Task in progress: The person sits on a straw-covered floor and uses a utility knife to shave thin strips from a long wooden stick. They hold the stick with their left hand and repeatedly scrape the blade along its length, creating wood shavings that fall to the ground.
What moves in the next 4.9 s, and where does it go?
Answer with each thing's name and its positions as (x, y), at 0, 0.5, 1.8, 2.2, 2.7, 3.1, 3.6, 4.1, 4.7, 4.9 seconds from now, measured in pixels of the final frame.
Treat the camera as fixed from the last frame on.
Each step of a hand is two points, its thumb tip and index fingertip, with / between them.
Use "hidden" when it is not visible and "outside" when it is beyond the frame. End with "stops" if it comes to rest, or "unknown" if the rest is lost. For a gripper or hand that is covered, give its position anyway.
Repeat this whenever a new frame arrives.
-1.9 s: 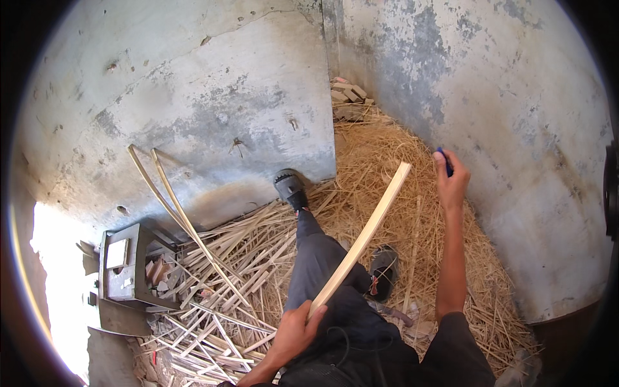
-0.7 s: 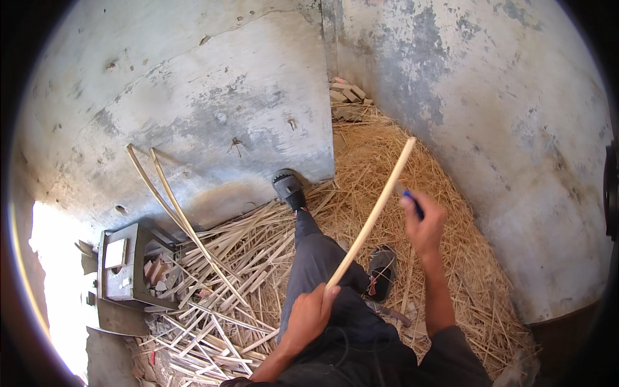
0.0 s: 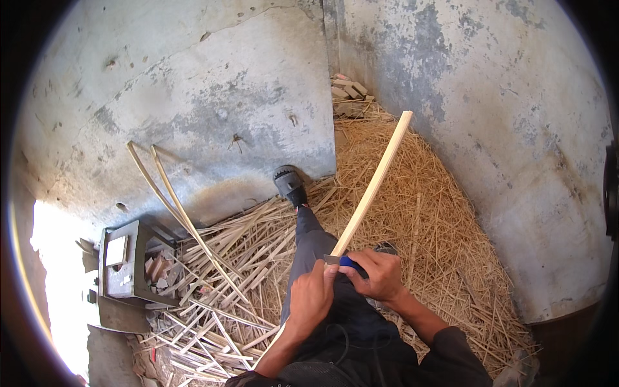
long pale wooden stick: (361, 213) (353, 224) (359, 205) (349, 237) (360, 207) (359, 245) (332, 245) (350, 252) (371, 237) (370, 235)
blue utility knife: (348, 263) (379, 223) (349, 257) (419, 192) (346, 265) (414, 191) (399, 215) (395, 227) (404, 223) (402, 223)
left hand: (335, 267)/(325, 274) (329, 276)/(318, 284) (326, 268)/(328, 281) (315, 294)/(313, 308) (330, 268)/(328, 276) (326, 295)/(321, 304) (318, 277)/(309, 285) (339, 271)/(328, 277) (336, 278)/(351, 286) (335, 277)/(350, 283)
right hand: (340, 268)/(349, 256) (372, 221)/(380, 212) (346, 252)/(354, 242) (405, 189)/(408, 185) (338, 269)/(346, 259) (406, 185)/(410, 184) (389, 212)/(388, 208) (376, 224)/(370, 219) (385, 218)/(374, 216) (384, 218)/(376, 216)

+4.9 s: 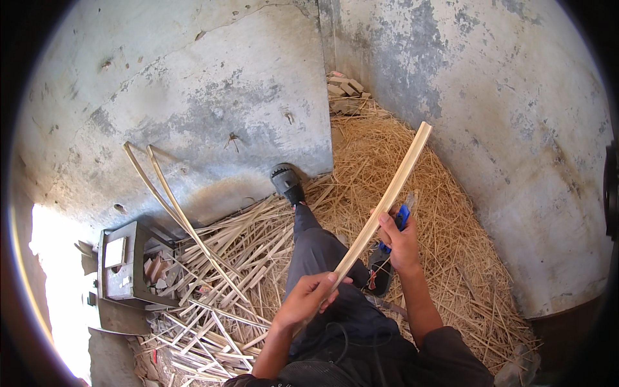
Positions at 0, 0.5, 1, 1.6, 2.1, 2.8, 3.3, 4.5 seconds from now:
long pale wooden stick: (368, 231) (371, 202) (373, 196) (363, 219) (348, 248) (372, 196) (369, 195) (375, 222)
blue utility knife: (400, 219) (358, 259) (352, 263) (383, 215) (435, 164) (352, 256) (354, 249) (398, 203)
left hand: (334, 274)/(348, 280) (333, 266)/(339, 282) (336, 264)/(334, 272) (329, 274)/(330, 287) (307, 302)/(307, 314) (336, 268)/(333, 261) (333, 268)/(331, 257) (341, 284)/(339, 268)
right hand: (382, 214)/(374, 212) (348, 265)/(357, 254) (343, 268)/(351, 255) (373, 219)/(380, 210) (425, 154)/(427, 157) (344, 262)/(353, 250) (346, 257)/(355, 245) (388, 195)/(378, 204)

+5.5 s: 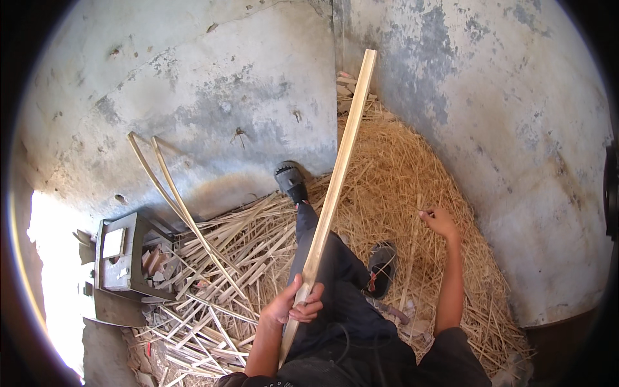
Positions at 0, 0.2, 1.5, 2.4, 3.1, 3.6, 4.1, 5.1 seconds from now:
long pale wooden stick: (331, 205) (338, 201) (377, 177) (353, 194) (340, 207) (337, 250) (302, 224) (368, 181)
blue utility knife: (429, 214) (414, 220) (361, 260) (361, 232) (364, 209) (432, 150) (432, 184) (354, 248)
left hand: (293, 270)/(305, 303) (297, 268)/(307, 300) (330, 276)/(333, 295) (310, 290)/(311, 310) (301, 303)/(302, 321) (296, 327)/(298, 345) (300, 289)/(291, 285) (335, 276)/(315, 265)
right hand: (420, 214)/(426, 217) (404, 217)/(406, 219) (353, 266)/(363, 253) (354, 239)/(362, 225) (356, 216)/(363, 204) (423, 142)/(424, 143) (425, 180)/(430, 182) (345, 257)/(353, 242)

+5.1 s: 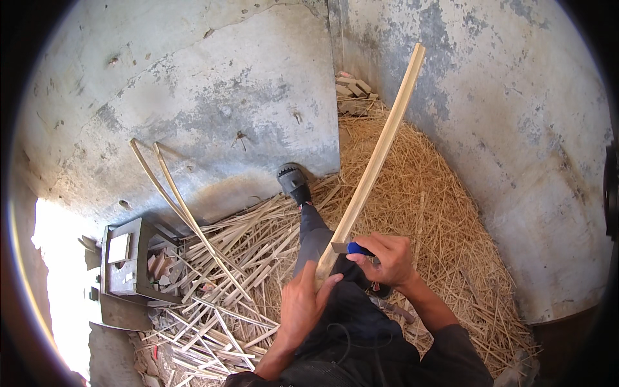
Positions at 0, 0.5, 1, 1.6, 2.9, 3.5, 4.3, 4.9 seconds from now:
blue utility knife: (356, 249) (374, 236) (362, 241) (358, 243) (360, 255) (344, 272) (344, 271) (359, 257)
left hand: (338, 277)/(317, 266) (341, 283)/(319, 277) (340, 279)/(319, 273) (330, 285)/(309, 282) (323, 287)/(314, 283) (342, 281)/(335, 273) (332, 274)/(336, 282) (328, 285)/(322, 290)
right hand: (347, 257)/(355, 242) (363, 242)/(370, 229) (354, 248)/(361, 233) (350, 250)/(357, 234) (350, 264)/(359, 249) (336, 278)/(343, 263) (338, 276)/(346, 263) (350, 265)/(359, 251)

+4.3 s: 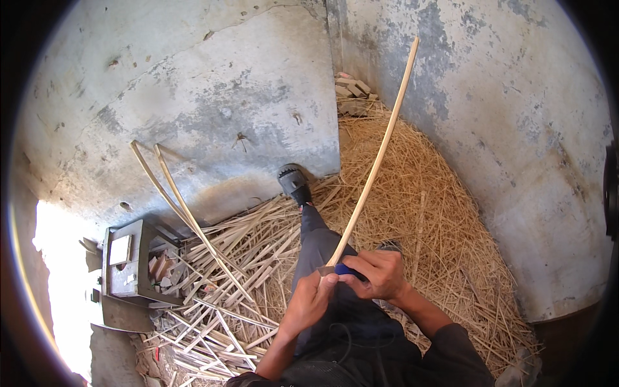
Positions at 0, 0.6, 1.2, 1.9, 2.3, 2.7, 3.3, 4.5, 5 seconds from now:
long pale wooden stick: (373, 172) (368, 191) (373, 194) (377, 190) (377, 191) (364, 239) (364, 208) (351, 242) (364, 216)
blue utility knife: (344, 270) (359, 256) (380, 234) (351, 269) (354, 261) (441, 188) (350, 265) (432, 196) (353, 263)
left hand: (332, 273)/(337, 281) (329, 284)/(323, 290) (330, 288)/(321, 293) (334, 284)/(321, 285) (331, 281)/(319, 286) (326, 309)/(310, 311) (337, 283)/(315, 282) (316, 308)/(300, 310) (333, 283)/(319, 280)
right hand: (338, 275)/(346, 262) (350, 264)/(360, 250) (375, 231)/(381, 221) (341, 277)/(350, 262) (347, 267)/(357, 254) (430, 181)/(430, 181) (341, 270)/(351, 257) (424, 189)/(423, 190) (344, 271)/(352, 256)

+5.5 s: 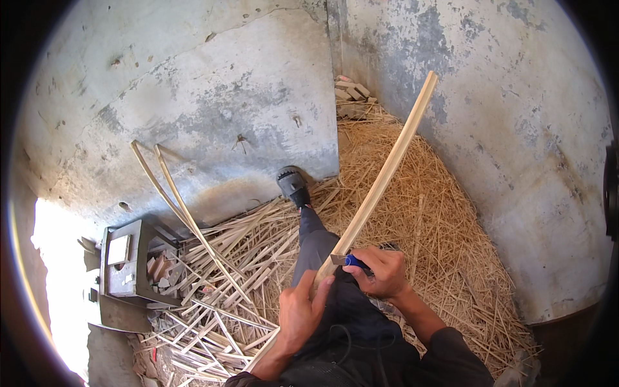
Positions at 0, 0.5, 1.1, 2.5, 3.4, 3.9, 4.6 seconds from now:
long pale wooden stick: (363, 215) (357, 232) (334, 244) (369, 219) (375, 195) (362, 208) (364, 216)
blue utility knife: (354, 261) (401, 209) (393, 171) (415, 189) (363, 252) (371, 230) (376, 242)
left hand: (331, 278)/(319, 283) (315, 298)/(306, 303) (298, 313)/(289, 319) (336, 272)/(341, 278) (338, 265)/(339, 282) (329, 279)/(328, 296) (324, 278)/(325, 297)
right hand: (343, 267)/(353, 255) (390, 206)/(394, 203) (387, 167)/(391, 169) (394, 182)/(388, 182) (353, 259)/(364, 244) (366, 235)/(375, 223) (364, 245)/(373, 234)

